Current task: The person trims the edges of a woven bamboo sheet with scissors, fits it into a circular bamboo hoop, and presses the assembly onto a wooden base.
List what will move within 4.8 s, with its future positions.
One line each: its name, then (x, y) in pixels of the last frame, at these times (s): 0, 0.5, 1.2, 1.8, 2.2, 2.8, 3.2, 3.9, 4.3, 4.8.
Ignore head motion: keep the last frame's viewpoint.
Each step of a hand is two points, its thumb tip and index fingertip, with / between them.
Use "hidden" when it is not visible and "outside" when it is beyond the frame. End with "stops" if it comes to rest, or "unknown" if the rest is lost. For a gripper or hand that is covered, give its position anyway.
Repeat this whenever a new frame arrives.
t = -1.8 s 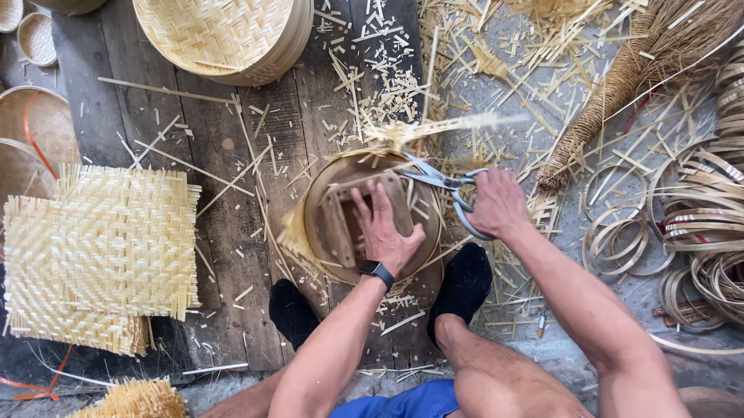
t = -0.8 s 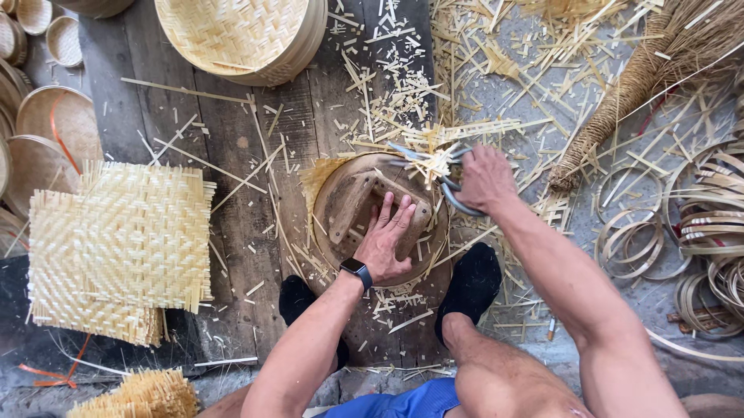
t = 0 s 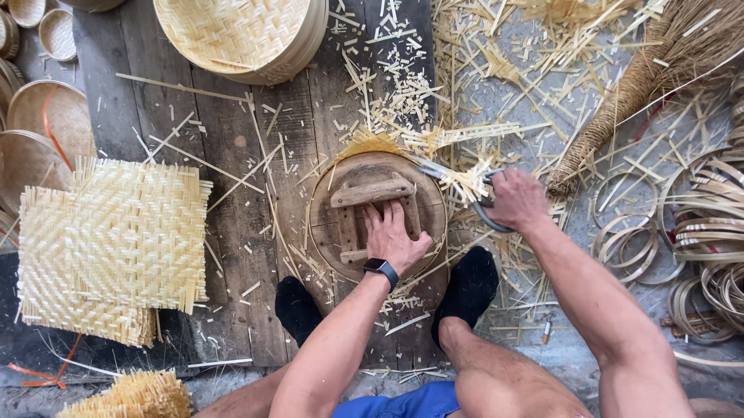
large metal scissors: (460, 182) (460, 182) (459, 194) (459, 192) (471, 187) (450, 172) (497, 160) stops
round wooden mold with square foot: (378, 216) (380, 215) (382, 215) (384, 216) (386, 217) (384, 220) (383, 222) stops
left hand: (425, 235)/(392, 197) (421, 250)/(399, 201) (417, 255)/(405, 205) (418, 256)/(406, 206) (408, 269)/(411, 219) (392, 276)/(410, 232) (381, 275)/(404, 244) (423, 164)/(413, 161) (391, 150)/(380, 155) (326, 196)/(318, 194)
right hand: (478, 198)/(500, 187) (483, 197)/(497, 186) (480, 213)/(495, 199) (467, 204)/(492, 195) (485, 193)/(508, 187) (462, 188)/(489, 172) (506, 182)/(526, 191) (445, 212)/(449, 213) (442, 217)/(451, 215) (440, 237)/(446, 233)

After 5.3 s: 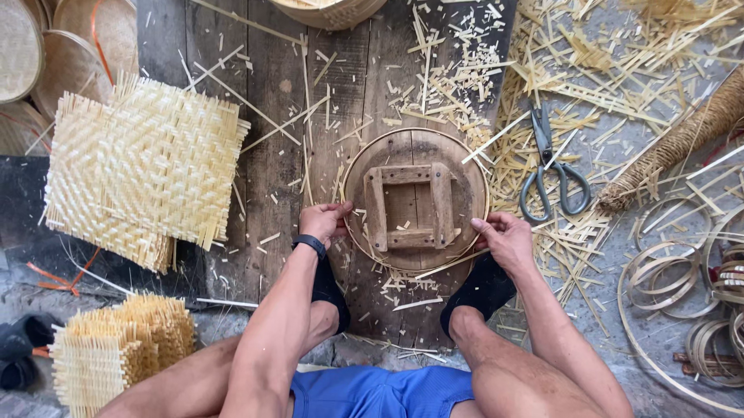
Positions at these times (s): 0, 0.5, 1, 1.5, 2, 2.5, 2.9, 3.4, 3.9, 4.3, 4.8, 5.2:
round wooden mold with square foot: (415, 200) (432, 169) (442, 161) (545, 212) (505, 198) (492, 186) (481, 175) (466, 161) stops
round woven bamboo tray: (415, 200) (432, 169) (446, 161) (465, 124) (420, 146) (461, 174) (451, 158) outside outside outside stops
square woven bamboo sheet: (172, 161) (172, 161) (172, 161) (172, 161) (172, 161) (172, 161) (172, 161) (172, 161) (172, 161) (172, 161) (197, 133) (133, 89)
left hand: (348, 202)/(347, 207) (393, 234)/(387, 233) (381, 187)/(364, 192) (384, 156)/(382, 144) (325, 104)/(326, 107) (411, 145)/(389, 117) (471, 245)/(482, 218) (366, 60)/(388, 50) (343, 15)/outside (343, 38)/outside (268, 159)/(230, 132) (198, 110)/(180, 74)
right hand: (475, 220)/(481, 218) (483, 214)/(487, 219) (437, 196)/(456, 160) (598, 215)/(550, 179) (532, 205)/(486, 198) (525, 203)/(529, 218) (576, 224)/(587, 220) (504, 251)/(506, 245) (505, 248)/(508, 242) (514, 237)/(518, 230) (532, 221)/(539, 217) (530, 215)/(535, 214)

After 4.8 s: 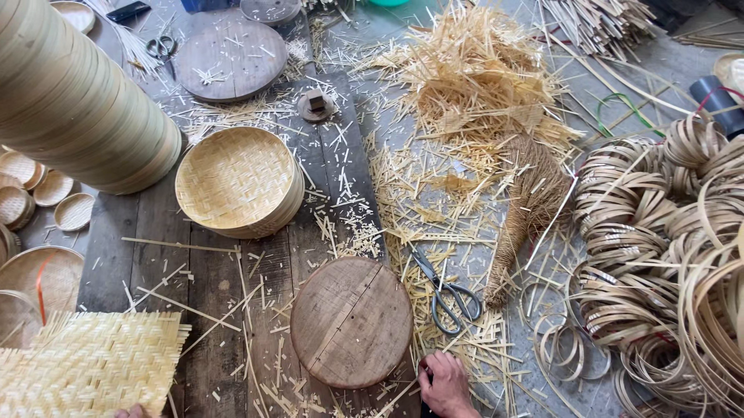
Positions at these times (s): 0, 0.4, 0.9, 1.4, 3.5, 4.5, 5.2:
square woven bamboo sheet: (102, 372) (57, 338) (349, 325) (342, 337) (317, 327) (335, 330) (335, 330)
thin bamboo hoop: hidden hidden hidden hidden hidden (434, 247) (386, 330)
left hand: (164, 398)/(121, 382) (93, 361)/(81, 331) (312, 394)/(350, 368) (292, 352)/(282, 352) (252, 341)/(209, 334) (302, 276)/(334, 265) (317, 318)/(343, 316)
right hand: (423, 372)/(426, 367) (417, 366)/(421, 365) (430, 320)/(411, 324) (401, 342)/(405, 336) outside (577, 223)/(585, 258) (405, 286)/(422, 246)

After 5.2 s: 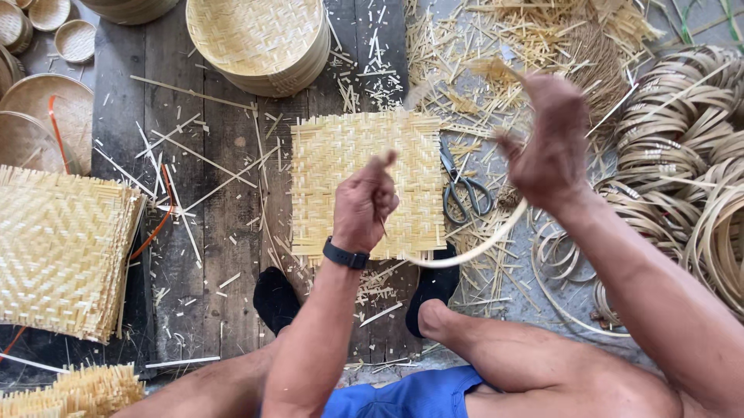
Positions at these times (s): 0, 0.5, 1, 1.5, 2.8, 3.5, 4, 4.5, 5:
thin bamboo hoop: (456, 168) (472, 246) (473, 220) (633, 321) outside hidden hidden hidden hidden
thin bamboo hoop: hidden hidden hidden hidden hidden (411, 154) (395, 149) (435, 245) (399, 166)
left hand: (368, 157)/(393, 162) (389, 138)/(392, 193) (393, 134)/(418, 185) (491, 215)/(497, 192) (380, 168)/(380, 157) (294, 129)/(315, 139) (308, 140)/(334, 144) (349, 134)/(358, 193) (289, 130)/(322, 148)
right hand: (489, 122)/(515, 80) (414, 176)/(437, 179) (408, 155)/(447, 147) outside outside/(735, 298) (522, 77)/(491, 106) (465, 95)/(496, 63) (369, 174)/(404, 179) (474, 84)/(461, 104)

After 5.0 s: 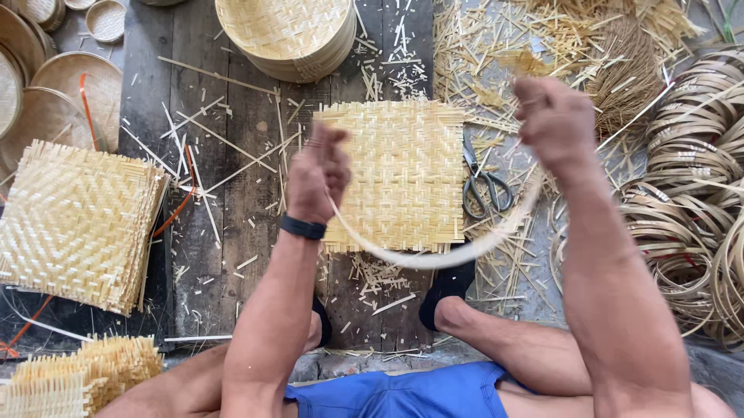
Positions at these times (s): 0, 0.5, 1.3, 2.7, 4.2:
square woven bamboo sheet: (391, 176) (391, 176) (391, 176) (391, 176) (382, 164)
thin bamboo hoop: (430, 168) (429, 171) (423, 191) (381, 171) (384, 173)
left hand: (318, 124)/(350, 144) (319, 123)/(316, 155) (321, 140)/(327, 174) (317, 178)/(309, 173) (349, 136)/(339, 121)
right hand: (522, 86)/(503, 105) (537, 103)/(537, 143) (516, 105)/(502, 143) (443, 175)/(449, 169) (361, 241)/(369, 184)

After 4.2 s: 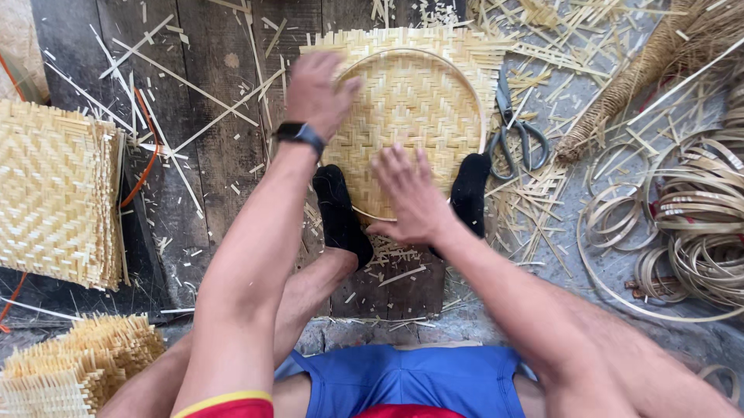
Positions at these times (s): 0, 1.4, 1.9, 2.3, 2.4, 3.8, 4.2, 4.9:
square woven bamboo sheet: (401, 128) (404, 148) (404, 158) (406, 162) (400, 164) (433, 82) (411, 127) (440, 138)
thin bamboo hoop: (402, 135) (404, 150) (404, 159) (406, 165) (400, 167) (432, 85) (410, 130) (440, 138)
left hand: (357, 82)/(343, 59) (413, 56)/(398, 75) (412, 66)/(391, 88) (372, 83)/(360, 94) (362, 83)/(354, 98) (323, 73)/(304, 67) (321, 89)/(339, 104) (329, 91)/(355, 98)
right hand: (374, 220)/(383, 151) (432, 64)/(433, 80) (464, 84)/(460, 124) (469, 94)/(459, 111) (469, 93)/(459, 112) outside (517, 100)/(502, 109) (538, 125)/(511, 121)

